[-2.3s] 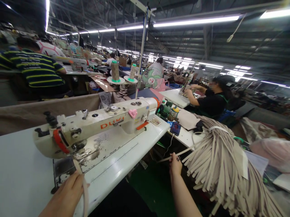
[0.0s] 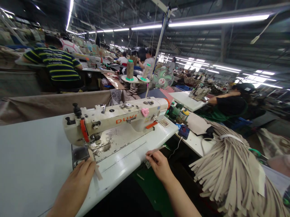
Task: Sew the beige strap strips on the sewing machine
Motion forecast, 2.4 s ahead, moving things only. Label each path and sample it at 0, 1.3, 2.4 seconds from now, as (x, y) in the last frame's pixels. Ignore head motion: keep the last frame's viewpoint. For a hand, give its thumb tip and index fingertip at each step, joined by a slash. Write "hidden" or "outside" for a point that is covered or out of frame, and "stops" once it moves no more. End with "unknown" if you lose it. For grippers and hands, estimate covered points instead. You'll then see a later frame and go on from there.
beige strap strip: (94, 165) (81, 146) hidden
beige strap strip: (157, 150) (123, 170) (96, 167)
left hand: (84, 172)/(94, 163) (88, 159)/(92, 154) (86, 135)/(86, 131)
right hand: (147, 156)/(146, 156) (124, 183)/(130, 188) (97, 172)/(97, 164)

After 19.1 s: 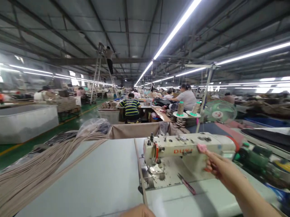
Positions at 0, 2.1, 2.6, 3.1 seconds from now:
right hand: (203, 150)/(203, 157) (186, 134)/(184, 138) (187, 132)/(184, 134) (184, 133)/(182, 132)

